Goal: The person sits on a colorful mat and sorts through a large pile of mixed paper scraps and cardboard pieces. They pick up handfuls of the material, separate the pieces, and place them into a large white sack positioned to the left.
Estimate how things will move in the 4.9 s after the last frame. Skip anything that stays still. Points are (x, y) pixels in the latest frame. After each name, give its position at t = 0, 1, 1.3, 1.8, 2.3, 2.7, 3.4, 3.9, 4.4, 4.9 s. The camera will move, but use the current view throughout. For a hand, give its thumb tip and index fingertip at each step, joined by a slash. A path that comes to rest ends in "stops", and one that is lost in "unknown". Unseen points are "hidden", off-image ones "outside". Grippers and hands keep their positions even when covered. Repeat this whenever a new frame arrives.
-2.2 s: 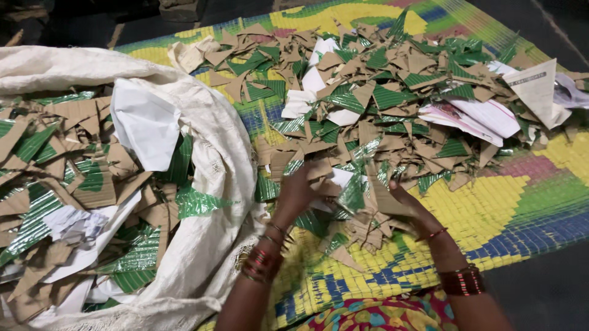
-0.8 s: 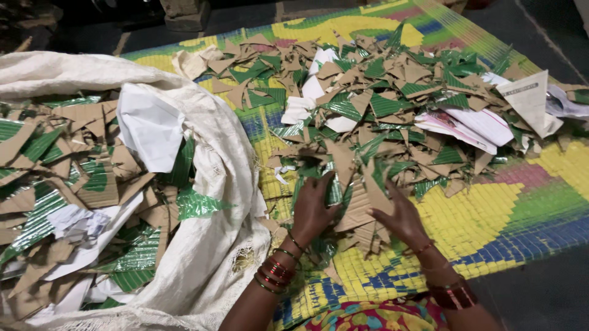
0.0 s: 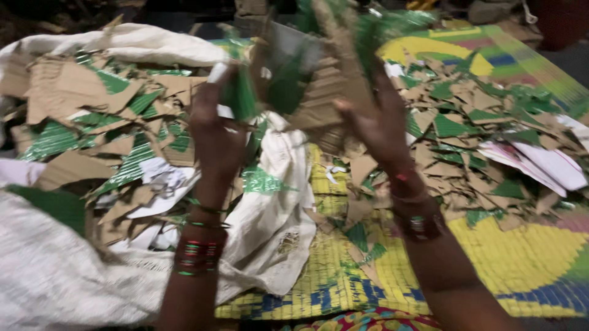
bunch of brown, green and white cardboard scraps: (308, 74) (164, 150) stops
bunch of brown cardboard scraps: hidden (393, 181) (397, 176) (396, 192) (393, 209) (387, 205) (409, 190) (411, 203) (408, 201) (408, 197)
left hand: (253, 107)/(231, 72) (360, 176)/(352, 151) (363, 151)/(341, 137) (388, 201)/(381, 178) (356, 260)/(357, 203) (372, 236)/(375, 199) (385, 182)/(368, 156) (393, 216)/(385, 189) (410, 238)/(391, 187) (402, 233)/(406, 189)
right hand: (333, 107)/(366, 53) (431, 185)/(433, 171) (425, 195)/(439, 172) (416, 202)/(417, 180) (457, 190)/(466, 187) (409, 208)/(412, 192) (447, 187)/(456, 176) (469, 187)/(466, 182) (422, 196)/(429, 186) (417, 209)/(418, 181)

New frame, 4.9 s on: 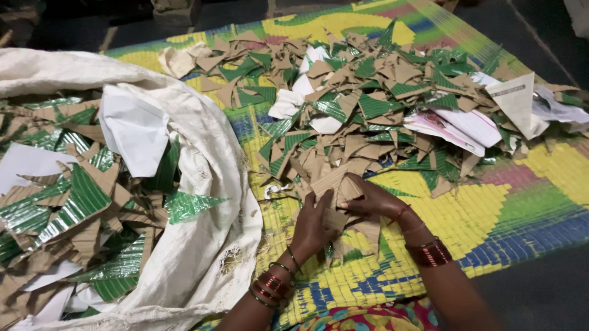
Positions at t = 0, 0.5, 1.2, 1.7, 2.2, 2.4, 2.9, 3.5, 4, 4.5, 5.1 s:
bunch of brown cardboard scraps: (336, 193) (359, 173) outside outside hidden hidden hidden hidden hidden hidden hidden
bunch of green and brown cardboard scraps: hidden hidden hidden hidden hidden (289, 175) (314, 169) (325, 166) (321, 195) (310, 201) (322, 198)
left hand: (335, 232)/(330, 188) (358, 222)/(368, 179) (4, 222)/outside (128, 200)/(94, 158) outside outside (281, 188)/(275, 144) (319, 175)/(309, 146) (299, 210)/(301, 190) (306, 229)/(284, 182) (306, 184)/(282, 159)
right hand: (345, 205)/(345, 174) (375, 195)/(386, 170) (88, 182)/(73, 122) (273, 197)/(267, 179) (303, 193)/(297, 177) (310, 187)/(305, 171) (346, 176)/(348, 153) (331, 184)/(337, 153) (336, 184)/(330, 169) (315, 199)/(316, 175) (342, 170)/(357, 144)

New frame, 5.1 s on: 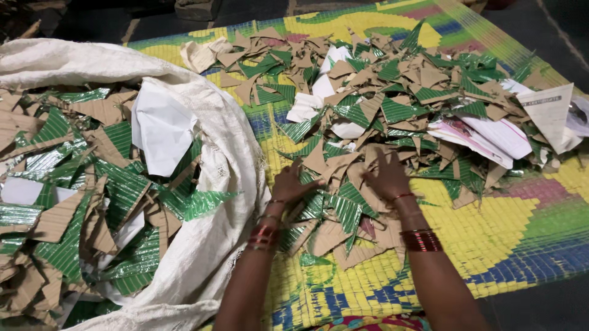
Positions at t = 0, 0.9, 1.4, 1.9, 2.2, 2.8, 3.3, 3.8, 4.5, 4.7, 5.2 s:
bunch of green and brown cardboard scraps: (339, 200) (327, 217) (325, 221) (319, 211) (318, 209) (328, 183) (29, 182) (42, 211) hidden hidden hidden
bunch of cardboard scraps and printed paper: hidden hidden hidden hidden hidden hidden hidden (321, 185) (356, 185) (357, 182) (343, 186)
left hand: (324, 185)/(300, 158) (295, 280)/(296, 215) (294, 248)/(300, 208) (316, 263)/(304, 206) (326, 247)/(308, 201) (314, 216)/(318, 178) (26, 209)/outside (213, 233)/(203, 189) (331, 160)/(308, 139) (347, 170)/(332, 148) (335, 209)/(332, 188)
right hand: (361, 173)/(378, 148) (345, 178)/(355, 159) (343, 186)/(348, 172) (321, 220)/(325, 182) (329, 232)/(324, 178) (343, 194)/(341, 143) (85, 176)/(77, 110) (315, 174)/(312, 157) (389, 195)/(409, 168) (375, 200)/(389, 168) (363, 204)/(362, 188)

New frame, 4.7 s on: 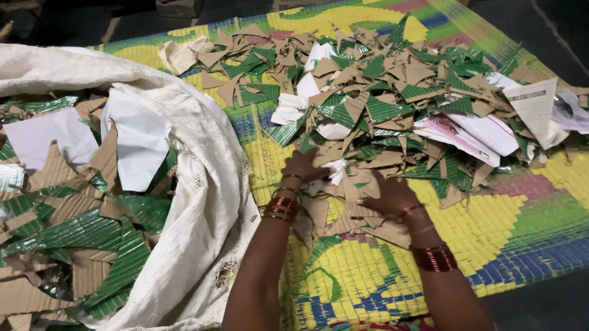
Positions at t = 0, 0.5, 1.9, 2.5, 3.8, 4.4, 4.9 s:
bunch of cardboard scraps and printed paper: (342, 184) (327, 190) (52, 214) stops
small bunch of brown cardboard scraps: hidden hidden (296, 249) (296, 249) (318, 249) (310, 242) (305, 237)
left hand: (331, 173)/(316, 150) (318, 215)/(314, 194) outside outside (307, 277)/(291, 216) (309, 259)/(298, 214) (299, 251)/(297, 213)
right hand: (360, 204)/(374, 169) (346, 209)/(345, 193) (277, 199)/(272, 180) (336, 197)/(333, 181) (364, 226)/(367, 198) (315, 254)/(308, 228) (306, 241)/(306, 204)

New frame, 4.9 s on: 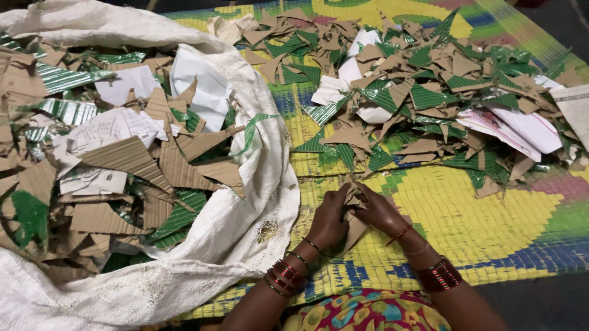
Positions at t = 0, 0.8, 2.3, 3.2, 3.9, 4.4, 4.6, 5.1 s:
small bunch of brown cardboard scraps: (352, 207) (112, 126) hidden hidden hidden hidden hidden hidden
small bunch of green and brown scraps: (342, 145) (342, 145) (342, 145) (370, 143) (367, 162) (329, 141) (215, 103) (144, 132)
left hand: (344, 220)/(347, 183) (151, 168)/(146, 130) (276, 250)/(276, 252) (384, 152)/(366, 137) (373, 172)/(366, 148) (335, 148)/(328, 132) (244, 111)/(226, 95) (292, 112)/(283, 94)
right hand: (350, 212)/(352, 178) (280, 166)/(273, 141) (388, 181)/(384, 170) (376, 170)/(387, 153) (384, 172)/(375, 148) (375, 166)/(370, 155) (377, 167)/(373, 155) (386, 167)/(381, 155)

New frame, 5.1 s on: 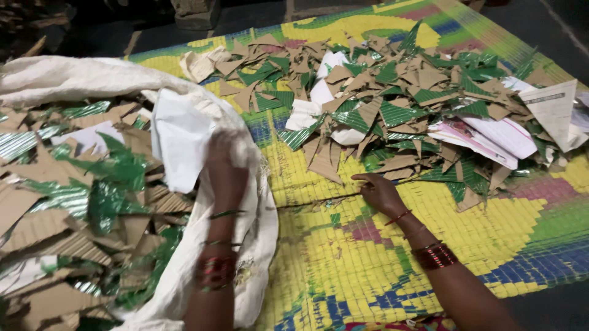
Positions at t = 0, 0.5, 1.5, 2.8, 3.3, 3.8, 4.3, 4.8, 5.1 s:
bunch of cardboard scraps and crumpled white paper: hidden (343, 119) (348, 138) (344, 200) (342, 205) (341, 185) (309, 146) (40, 177) (16, 188)
left hand: (251, 150)/(238, 134) (339, 145)/(337, 102) (336, 148)/(346, 142) (309, 238)/(315, 188) (339, 243)/(323, 188) (351, 233)/(349, 196) (314, 203)/(312, 167) (59, 223)/outside (184, 205)/(151, 162)
right hand: (360, 190)/(354, 177) (351, 190)/(348, 173) (363, 171)/(361, 159) (406, 170)/(406, 164) (363, 212)/(364, 185) (381, 222)/(371, 200) (352, 193)/(343, 164) (198, 209)/(185, 188) (278, 214)/(270, 199)

